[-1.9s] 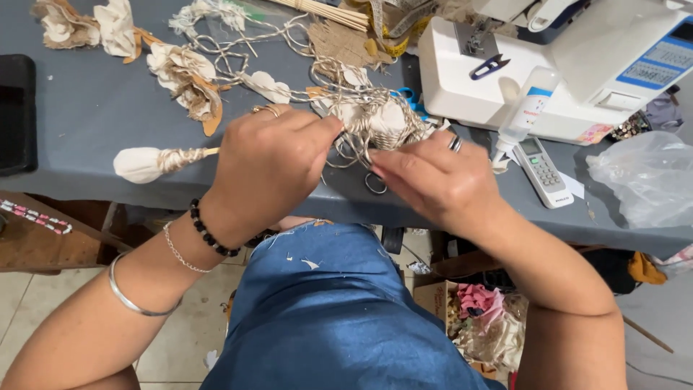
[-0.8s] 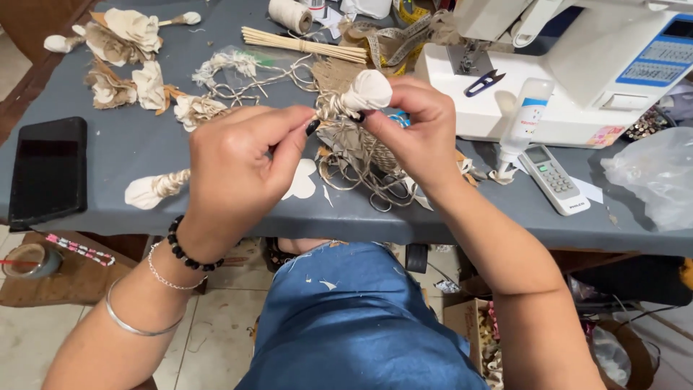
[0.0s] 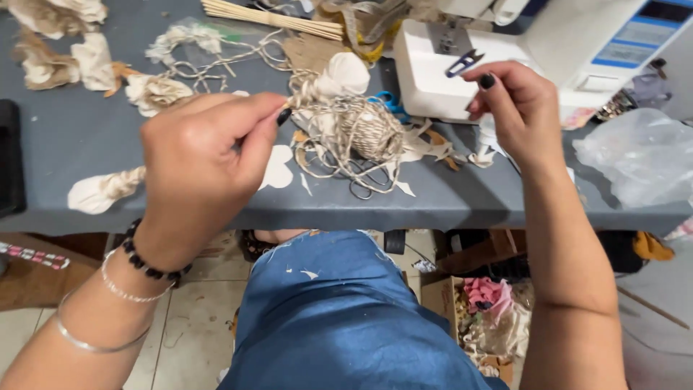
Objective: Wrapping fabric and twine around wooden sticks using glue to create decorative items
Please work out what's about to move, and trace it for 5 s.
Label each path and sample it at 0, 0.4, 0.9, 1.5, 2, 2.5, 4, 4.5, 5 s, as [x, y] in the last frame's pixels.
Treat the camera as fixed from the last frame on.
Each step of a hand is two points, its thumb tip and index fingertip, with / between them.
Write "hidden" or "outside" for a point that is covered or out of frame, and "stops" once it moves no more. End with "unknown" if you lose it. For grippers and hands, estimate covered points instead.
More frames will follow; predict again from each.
wooden stick with fabric and twine wrapped ends: [222, 132] [237, 151] [243, 157] [256, 159] [227, 156] [250, 173] [255, 168] [265, 167] [262, 157]
left hand: [268, 113]/[284, 112] [288, 129]/[299, 131] [295, 137]/[310, 138] [300, 144]/[319, 132] [279, 135]/[300, 129] [294, 162]/[317, 168] [304, 162]/[313, 168] [313, 159]/[333, 161] [308, 143]/[320, 141]
right hand: [484, 79]/[467, 77] [439, 98]/[439, 112] [409, 105]/[409, 93] [349, 153]/[325, 112] [344, 165]/[322, 149] [361, 117]/[361, 112] [357, 154]/[357, 143] [369, 149]/[357, 149] [360, 159]/[344, 148]

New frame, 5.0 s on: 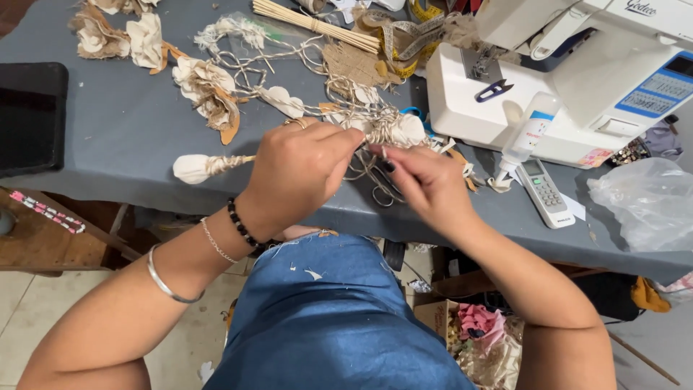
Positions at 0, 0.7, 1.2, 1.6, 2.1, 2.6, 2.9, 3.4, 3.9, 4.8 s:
wooden stick with fabric and twine wrapped ends: [301, 149] [318, 159] [306, 153] [315, 138] [306, 130] [295, 131] [294, 144] [289, 140] [290, 131] [283, 124]
left hand: [347, 142]/[358, 142] [359, 156]/[378, 155] [356, 153]/[363, 155] [361, 146]/[373, 145] [350, 123]/[365, 113] [347, 131]/[363, 125] [340, 139]/[356, 134] [338, 137]/[351, 136] [340, 131]/[336, 147] [331, 121]/[331, 134]
right hand: [391, 165]/[377, 152] [382, 151]/[378, 156] [388, 150]/[385, 145] [381, 138]/[370, 131] [373, 145]/[366, 132] [402, 142]/[402, 111] [389, 144]/[391, 123] [387, 146]/[388, 120] [394, 133]/[390, 115] [417, 88]/[414, 70]

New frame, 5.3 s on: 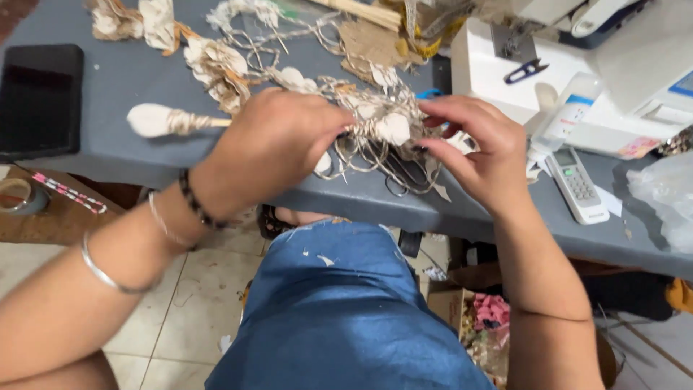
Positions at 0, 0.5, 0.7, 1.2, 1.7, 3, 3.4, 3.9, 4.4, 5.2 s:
wooden stick with fabric and twine wrapped ends: [269, 125] [293, 192] [294, 196] [299, 195] [312, 197] [313, 171] [309, 180] [306, 173] [300, 171] [295, 182]
left hand: [327, 122]/[334, 141] [338, 190]/[368, 185] [333, 194]/[362, 190] [335, 189]/[360, 189] [361, 198]/[374, 198] [354, 177]/[368, 181] [363, 181]/[371, 190] [354, 181]/[354, 198] [348, 191]/[345, 202] [351, 186]/[360, 188]
right hand: [420, 143]/[423, 115] [398, 206]/[408, 183] [395, 203]/[400, 199] [427, 208]/[441, 201] [403, 209]/[409, 187] [410, 199]/[429, 172] [400, 195]/[405, 183] [400, 199]/[402, 195] [394, 201]/[390, 194] [395, 193]/[395, 187]

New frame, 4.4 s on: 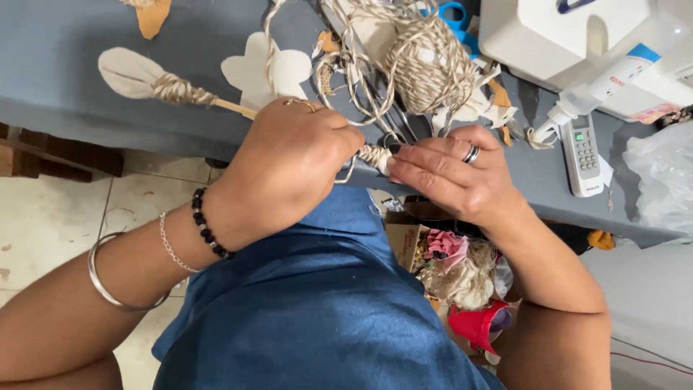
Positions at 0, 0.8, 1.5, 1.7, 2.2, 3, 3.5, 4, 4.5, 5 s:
wooden stick with fabric and twine wrapped ends: [260, 117] [252, 133] [255, 132] [230, 162] [247, 116] [267, 92] [176, 116] [215, 145] [230, 53] [247, 53]
left hand: [330, 149]/[326, 167] [336, 144]/[347, 148] [332, 137]/[357, 139] [370, 169]/[386, 156] [375, 153]/[392, 152] [366, 120]/[380, 109] [336, 218]/[349, 124] [354, 171]/[354, 161] [325, 84]/[350, 94] [337, 89]/[347, 107]
right hand: [393, 170]/[390, 162] [397, 161]/[398, 153] [484, 173]/[469, 157] [493, 187]/[460, 127] [417, 164]/[427, 114] [444, 141]/[471, 73] [461, 100]/[460, 84] [389, 138]/[405, 99] [453, 109]/[475, 69] [447, 115]/[464, 80]

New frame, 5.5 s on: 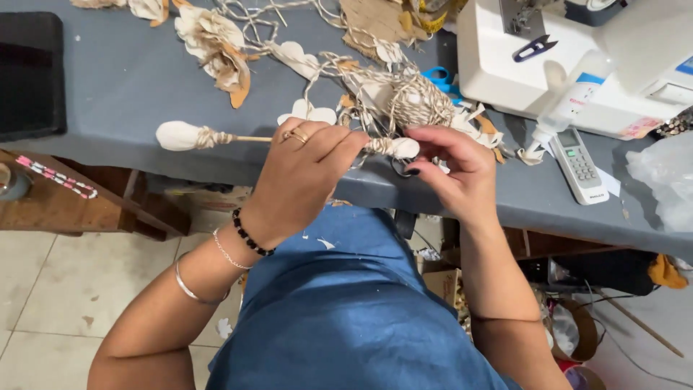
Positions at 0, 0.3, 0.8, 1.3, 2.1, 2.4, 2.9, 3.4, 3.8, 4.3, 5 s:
wooden stick with fabric and twine wrapped ends: [288, 141] [301, 143] [293, 153] [297, 154] [300, 158] [302, 160] [300, 158] [301, 159] [302, 152] [306, 146] [306, 141]
left hand: [339, 144]/[363, 141] [354, 160]/[369, 146] [361, 151]/[364, 153] [359, 151]/[360, 157] [363, 159]/[351, 164] [365, 161]/[359, 169] [355, 157]/[359, 160] [364, 157]/[372, 159] [370, 159]/[369, 165] [374, 170]/[372, 159] [356, 150]/[379, 145]
right hand: [411, 161]/[417, 133] [403, 162]/[406, 142] [401, 157]/[396, 147] [393, 166]/[392, 146] [403, 183]/[405, 135] [402, 168]/[395, 150] [400, 183]/[397, 129] [403, 171]/[399, 154] [408, 186]/[410, 145] [399, 174]/[397, 163] [398, 166]/[401, 155]

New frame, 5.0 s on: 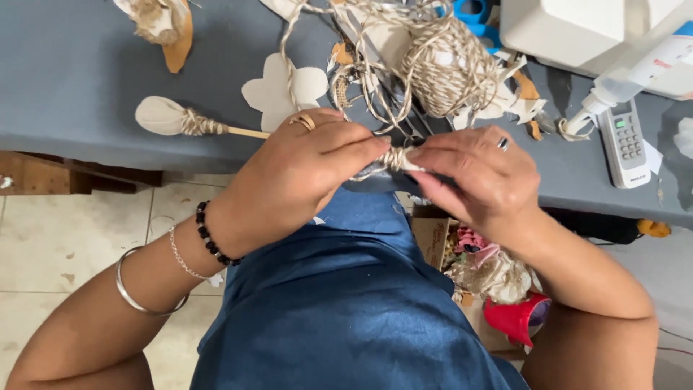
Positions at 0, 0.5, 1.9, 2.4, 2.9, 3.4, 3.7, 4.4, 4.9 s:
wooden stick with fabric and twine wrapped ends: [281, 138] [333, 155] [226, 176] [181, 145] [148, 135] [133, 123] [129, 127] outside [247, 3]
ball of striped twine: [449, 67] [449, 67] [449, 67] [447, 22] hidden hidden hidden outside outside
metal scissors: [396, 97] [396, 97] [396, 97] [396, 97] [396, 97] [396, 97] [419, 100] [536, 112] [471, 101]
left hand: [354, 150]/[386, 144] [391, 153]/[440, 140] [302, 184]/[352, 187] [255, 141]/[302, 148] [233, 123]/[276, 134] [245, 106]/[283, 114] [251, 99]/[302, 103] [284, 21]/outside [372, 62]/[415, 43]
right hand: [412, 172]/[417, 158] [434, 167]/[414, 154] [421, 163]/[428, 112] [426, 46]/[423, 15] [435, 108]/[418, 80] [454, 75]/[455, 58] [426, 116]/[435, 79] [514, 173]/[549, 108] [454, 160]/[510, 93]

